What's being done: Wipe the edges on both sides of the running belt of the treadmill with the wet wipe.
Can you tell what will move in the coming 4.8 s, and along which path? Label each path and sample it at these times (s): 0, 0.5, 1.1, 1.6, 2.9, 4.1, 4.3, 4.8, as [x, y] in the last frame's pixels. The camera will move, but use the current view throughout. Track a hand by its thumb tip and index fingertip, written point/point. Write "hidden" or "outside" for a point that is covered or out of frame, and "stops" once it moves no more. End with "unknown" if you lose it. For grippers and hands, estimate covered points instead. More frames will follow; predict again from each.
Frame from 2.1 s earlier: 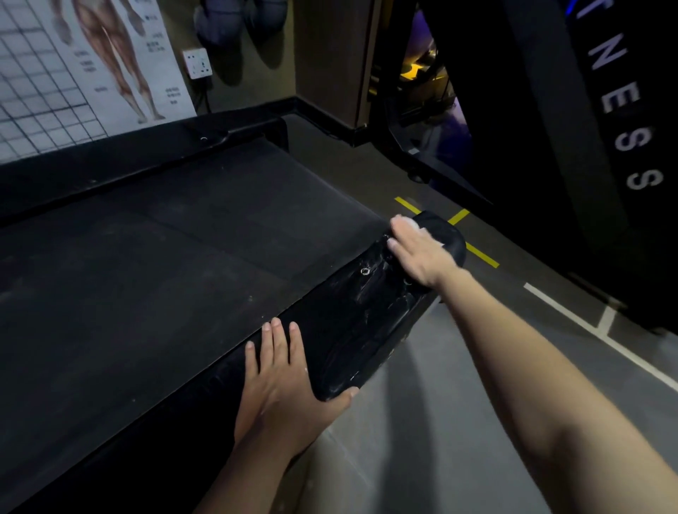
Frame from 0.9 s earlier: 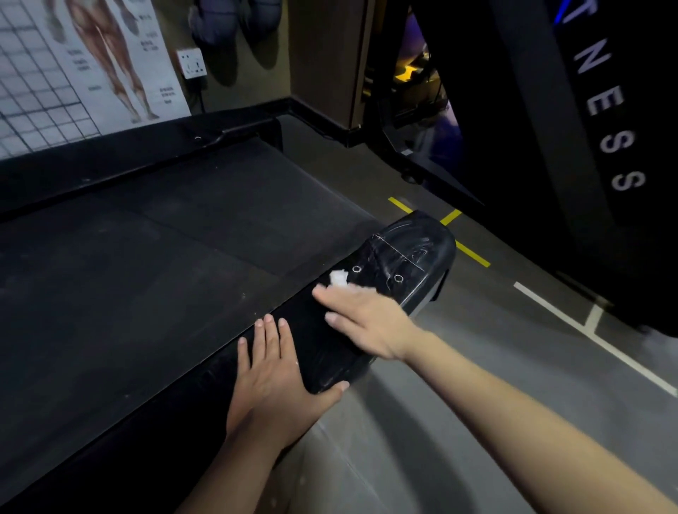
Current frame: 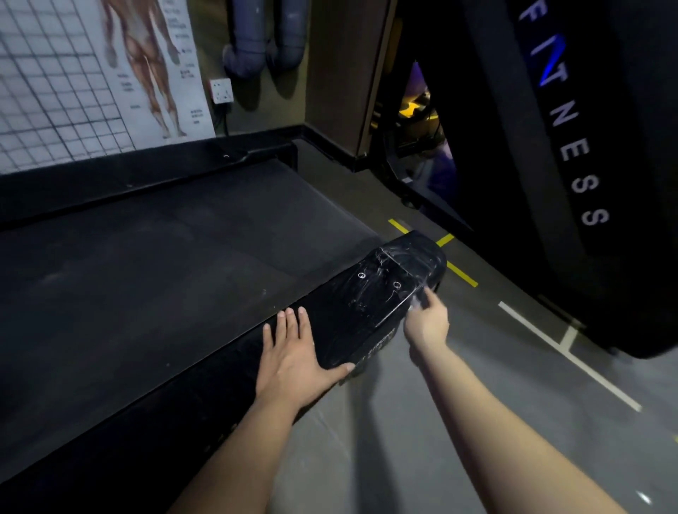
white wet wipe: [416, 304] [265, 415] outside outside stops
blue wet wipe pack: hidden hidden hidden hidden [300, 510] outside outside outside
white wet wipe: hidden hidden hidden hidden [332, 486] outside outside outside
left hand: [356, 356]/[298, 300] outside unknown
right hand: [417, 306]/[426, 286] outside unknown

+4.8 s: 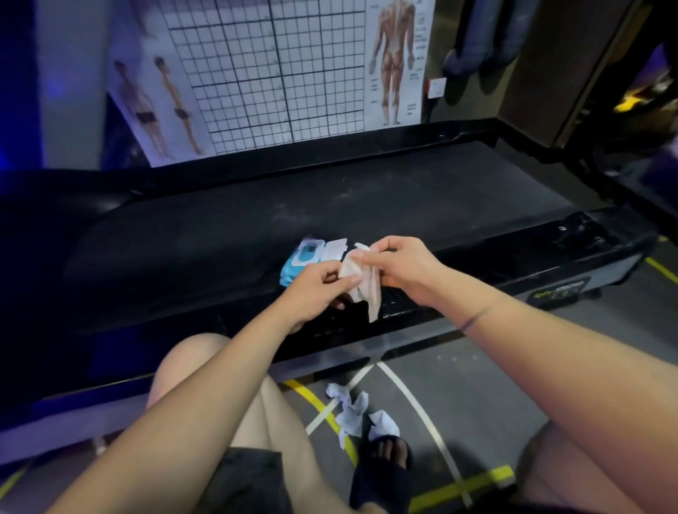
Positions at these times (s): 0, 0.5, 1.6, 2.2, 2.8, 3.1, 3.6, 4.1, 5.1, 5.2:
white wet wipe: [362, 279] [338, 251] [348, 313] [455, 275] [500, 275] [516, 271] [540, 226] [538, 219] [501, 263] [491, 250]
left hand: [358, 278]/[355, 288] [254, 289]/[254, 275] [283, 292]/[289, 298] [394, 255]/[403, 260] [479, 264]/[473, 252] [513, 259]/[500, 260] [578, 180]/[562, 200] [537, 203]/[533, 207] [492, 247]/[484, 227] [480, 237]/[482, 223]
right hand: [355, 257]/[369, 257] [345, 217]/[350, 231] [340, 339]/[357, 315] [460, 291]/[469, 270] [519, 268]/[519, 268] [521, 270]/[531, 259] [573, 218]/[571, 227] [574, 192]/[551, 217] [550, 253]/[550, 254] [509, 250]/[503, 245]

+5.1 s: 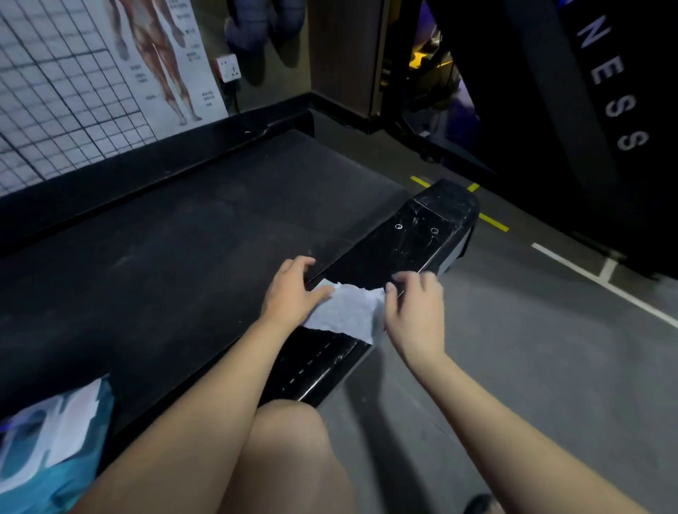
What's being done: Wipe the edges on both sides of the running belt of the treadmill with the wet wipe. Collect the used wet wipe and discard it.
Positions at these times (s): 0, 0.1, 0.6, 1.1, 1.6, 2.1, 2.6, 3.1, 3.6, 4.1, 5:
white wet wipe: [346, 311] [327, 307] [362, 260] [379, 248] [405, 242] [422, 206] [434, 200] [459, 187] [473, 178] [428, 204] [408, 225]
left hand: [331, 291]/[314, 264] [313, 283]/[310, 261] [307, 307]/[300, 281] [307, 302]/[294, 274] [360, 249]/[337, 238] [360, 248]/[340, 236] [379, 245]/[360, 226] [400, 234]/[371, 218] [399, 234]/[372, 219] [391, 237]/[371, 220] [380, 238]/[371, 221]
right hand: [392, 286]/[394, 283] [346, 303]/[339, 292] [347, 274]/[343, 254] [368, 260]/[359, 240] [405, 259]/[386, 242] [405, 210]/[395, 202] [416, 206]/[409, 191] [465, 188]/[467, 184] [479, 186]/[461, 192] [419, 208]/[408, 202] [411, 230]/[402, 230]

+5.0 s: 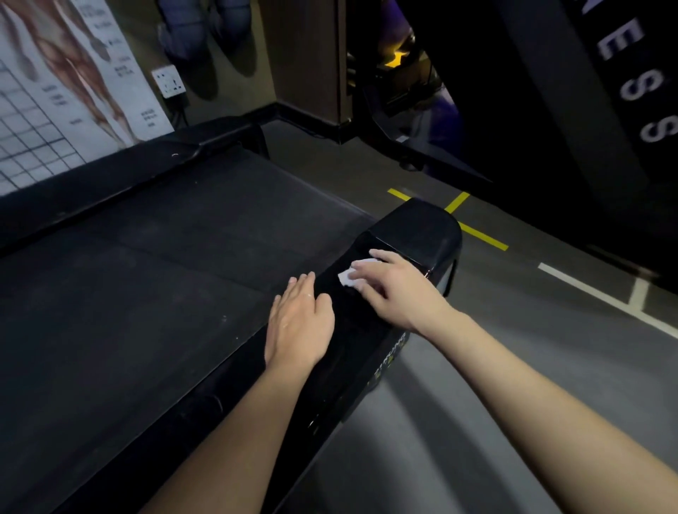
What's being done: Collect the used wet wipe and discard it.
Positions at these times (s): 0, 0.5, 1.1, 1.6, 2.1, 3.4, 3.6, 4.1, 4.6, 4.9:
white wet wipe: [357, 273] [341, 274] [368, 288] [419, 290] [279, 389] [389, 265] [405, 277] outside outside outside
left hand: [315, 296]/[307, 269] [313, 296]/[306, 270] [313, 295]/[305, 271] [307, 293]/[301, 265] [186, 307]/[203, 288] [169, 471]/[155, 409] [167, 469]/[158, 409] outside unknown
right hand: [360, 282]/[351, 279] [346, 269]/[347, 270] [342, 267]/[351, 254] [329, 294]/[328, 268] [293, 389]/[262, 365] [361, 283]/[362, 261] [395, 289]/[398, 275] [141, 503]/[165, 505] outside outside

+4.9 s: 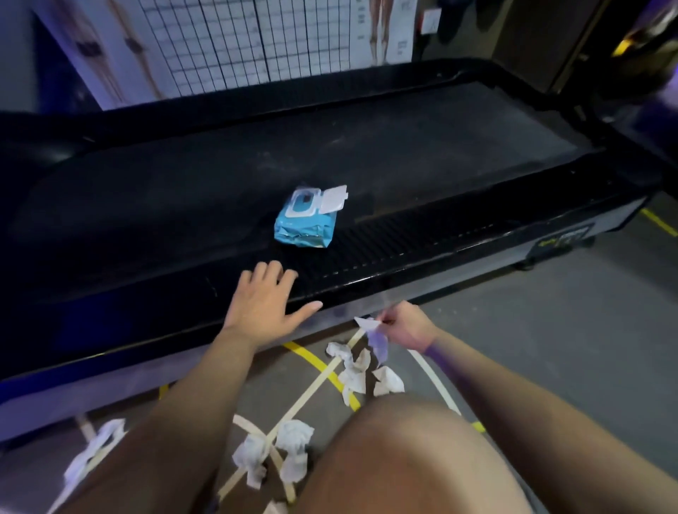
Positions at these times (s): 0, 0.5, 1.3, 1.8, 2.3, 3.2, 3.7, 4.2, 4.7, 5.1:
white wet wipe: [374, 334] [361, 335] [385, 371] [350, 387] [310, 405] [247, 496] [215, 471] [97, 456] [123, 452] [102, 458]
crumpled white wipe: [293, 447] [293, 447] [293, 447] [293, 447] [293, 447] outside hidden hidden hidden hidden
small crumpled white wipe: [275, 509] [275, 509] [275, 509] [275, 509] [275, 509] outside outside outside [44, 506] hidden
large crumpled white wipe: hidden hidden [240, 513] [240, 513] [240, 513] outside outside outside outside outside
left hand: [316, 300]/[289, 277] [317, 305]/[281, 278] [315, 303]/[282, 275] [314, 300]/[281, 273] [300, 314]/[281, 286] outside outside outside outside/[40, 508] [90, 475]/[71, 469]
right hand: [385, 332]/[378, 335] [366, 334]/[367, 338] [382, 399]/[400, 383] [337, 383]/[340, 338] [314, 411]/[304, 392] outside/[232, 495] [218, 488]/[205, 475] [104, 471]/[92, 452] [123, 467]/[118, 446] [103, 484]/[90, 439]

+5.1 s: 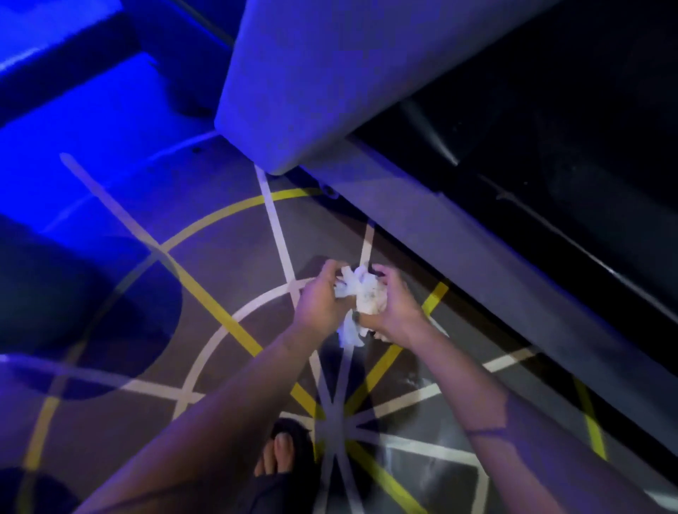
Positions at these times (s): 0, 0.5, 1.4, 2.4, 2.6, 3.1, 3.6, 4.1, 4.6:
white wet wipe: [369, 296] [473, 358] [393, 372] [349, 307] [275, 334] [258, 321] [114, 294] hidden outside
left hand: [352, 298]/[346, 276] [350, 334]/[337, 329] [307, 335]/[302, 327] [240, 318]/[235, 318] [204, 316]/[203, 316] [164, 324]/[166, 325] outside/[29, 349] unknown
right hand: [354, 318]/[370, 268] [468, 369]/[481, 350] [387, 372]/[392, 357] [337, 313]/[346, 298] [266, 343]/[264, 327] [255, 330]/[251, 316] [51, 304]/[100, 279] unknown

